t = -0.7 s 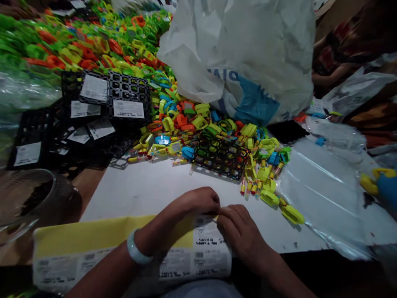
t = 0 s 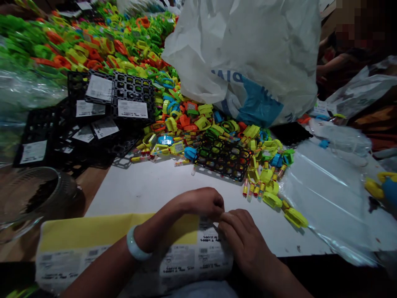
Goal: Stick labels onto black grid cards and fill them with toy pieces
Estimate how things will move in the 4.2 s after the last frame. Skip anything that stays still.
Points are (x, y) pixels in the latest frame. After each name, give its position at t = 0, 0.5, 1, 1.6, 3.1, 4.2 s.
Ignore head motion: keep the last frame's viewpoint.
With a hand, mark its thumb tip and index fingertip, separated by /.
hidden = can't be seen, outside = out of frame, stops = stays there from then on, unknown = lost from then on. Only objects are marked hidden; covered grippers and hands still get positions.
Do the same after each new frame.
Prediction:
yellow-backed label sheet: (135, 251) (127, 254) (121, 235) (121, 235) (190, 210) (196, 203)
black grid card: (222, 157) (222, 157) (220, 162) (221, 163) (137, 103) (137, 103)
white printed label: (211, 223) (223, 176) (208, 158) (207, 156) (145, 116) (145, 116)
left hand: (219, 214)/(219, 219) (214, 198)/(215, 203) (207, 179)/(206, 173) (218, 190)/(212, 163) (123, 209)/(110, 198) (140, 191)/(132, 185)
right hand: (226, 233)/(216, 229) (235, 166)/(231, 170) (204, 142)/(204, 148) (205, 142)/(208, 139) (248, 174)/(250, 174) (263, 192)/(266, 186)

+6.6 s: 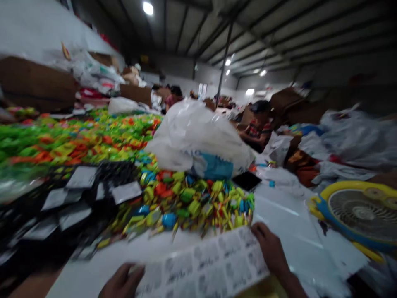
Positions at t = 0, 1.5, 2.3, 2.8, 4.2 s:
yellow-backed label sheet: (202, 269) outside outside outside hidden
left hand: (149, 252)/(143, 256) (151, 293)/(152, 292) (144, 297)/outside (142, 295)/outside unknown
right hand: (253, 227)/(252, 232) outside/(163, 285) outside/(167, 280) outside (242, 185)/(241, 180)

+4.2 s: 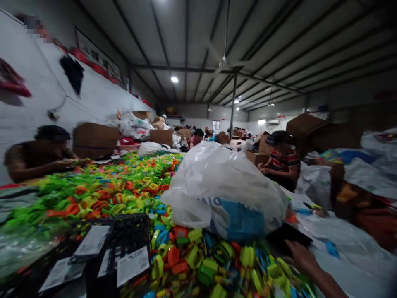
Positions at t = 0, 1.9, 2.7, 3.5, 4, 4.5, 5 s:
black grid card: hidden outside outside outside outside outside (294, 297)
white printed label: hidden outside outside outside (297, 294) (309, 296) outside
right hand: (288, 254)/(284, 242) outside/(302, 289) outside outside/(265, 290) outside/(313, 292) outside/(327, 297) (289, 285)/(288, 284)

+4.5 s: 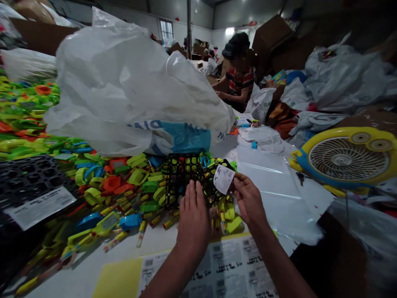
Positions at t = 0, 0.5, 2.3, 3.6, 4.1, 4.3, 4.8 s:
yellow-backed label sheet: (192, 272) (192, 272) (192, 272) outside outside outside outside
black grid card: (218, 182) (216, 182) (67, 165) stops
black grid card: (184, 178) (184, 178) (179, 205) (141, 252) stops
white printed label: (223, 179) (210, 187) (62, 192) stops
left hand: (209, 205)/(199, 184) (199, 201)/(193, 183) (48, 223)/(64, 216) outside outside outside outside
right hand: (235, 179)/(234, 175) (211, 177)/(213, 176) (197, 214)/(193, 204) outside/(143, 297) outside outside outside

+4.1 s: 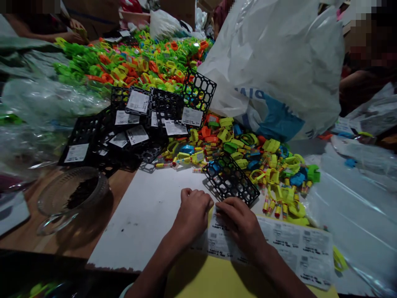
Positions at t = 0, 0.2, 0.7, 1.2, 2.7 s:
yellow-backed label sheet: (254, 252) (254, 253) (256, 255) (254, 252) (232, 244)
black grid card: (231, 180) (231, 180) (231, 180) (231, 180) (228, 189)
white printed label: (220, 220) (221, 221) (222, 220) (220, 222) (216, 174)
right hand: (222, 215)/(216, 205) (224, 216)/(217, 207) (225, 213)/(220, 204) (229, 222)/(222, 220) (214, 164)/(211, 149)

